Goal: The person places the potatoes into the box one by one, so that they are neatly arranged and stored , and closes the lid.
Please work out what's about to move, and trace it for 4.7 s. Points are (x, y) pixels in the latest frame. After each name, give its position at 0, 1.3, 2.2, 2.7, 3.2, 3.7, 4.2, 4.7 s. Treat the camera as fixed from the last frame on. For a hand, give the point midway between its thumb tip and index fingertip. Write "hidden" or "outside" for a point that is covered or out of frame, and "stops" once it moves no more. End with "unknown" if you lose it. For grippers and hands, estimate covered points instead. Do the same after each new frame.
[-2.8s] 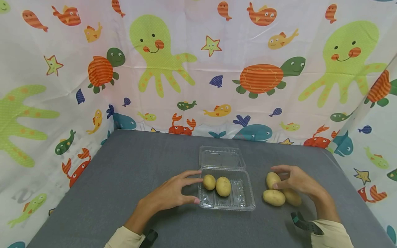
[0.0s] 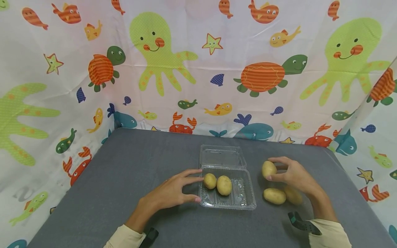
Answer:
yellow potato: (269, 170) (254, 172) (245, 177) (241, 180) (241, 185) (240, 186) stops
right hand: (266, 167) (253, 169) (244, 174) (240, 178) (240, 182) (238, 184) stops

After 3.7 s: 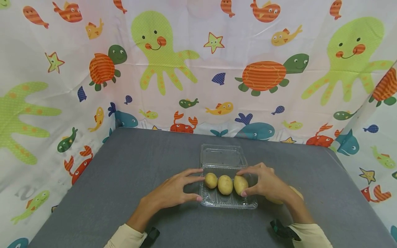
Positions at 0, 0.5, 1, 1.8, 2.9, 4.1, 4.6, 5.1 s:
right hand: (239, 184) (238, 185) (238, 185) (245, 177) (253, 169) (275, 177) (282, 181) (288, 186)

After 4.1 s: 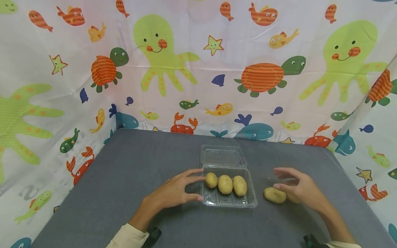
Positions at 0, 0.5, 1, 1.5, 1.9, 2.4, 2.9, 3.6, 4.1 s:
yellow potato: (293, 197) (293, 197) (293, 197) (293, 193) (293, 193) (293, 194) (293, 192) (294, 188) (288, 184)
right hand: (274, 176) (281, 180) (287, 185) (288, 189) (289, 190) (288, 190) (290, 189) (291, 185) (285, 182)

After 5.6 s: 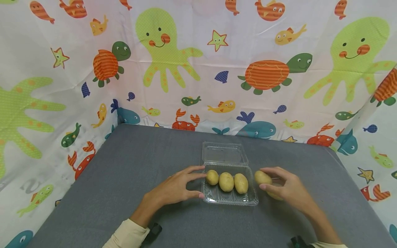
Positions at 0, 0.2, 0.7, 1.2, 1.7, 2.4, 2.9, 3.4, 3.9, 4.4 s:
yellow potato: (263, 179) (261, 180) (254, 180) (250, 180) (243, 182) (234, 184) (227, 188) (222, 190) (218, 192) (215, 193)
right hand: (260, 177) (258, 177) (252, 177) (247, 178) (241, 179) (232, 182) (225, 186) (219, 188) (216, 190) (214, 190)

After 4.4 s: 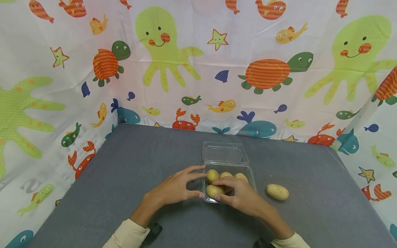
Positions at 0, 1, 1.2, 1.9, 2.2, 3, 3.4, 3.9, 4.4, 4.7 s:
right hand: (214, 190) (213, 190) (213, 190) (213, 191) (214, 191) (216, 189) (219, 188) (229, 185) (239, 183) (245, 182)

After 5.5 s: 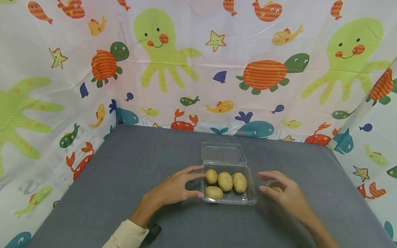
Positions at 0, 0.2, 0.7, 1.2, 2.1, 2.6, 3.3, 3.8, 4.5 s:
yellow potato: (276, 191) (276, 191) (276, 191) (276, 191) (275, 190) (275, 190) (275, 191) (272, 187) (268, 183)
right hand: (259, 179) (263, 179) (267, 179) (269, 182) (271, 188) (272, 189) (272, 189) (270, 186) (265, 180)

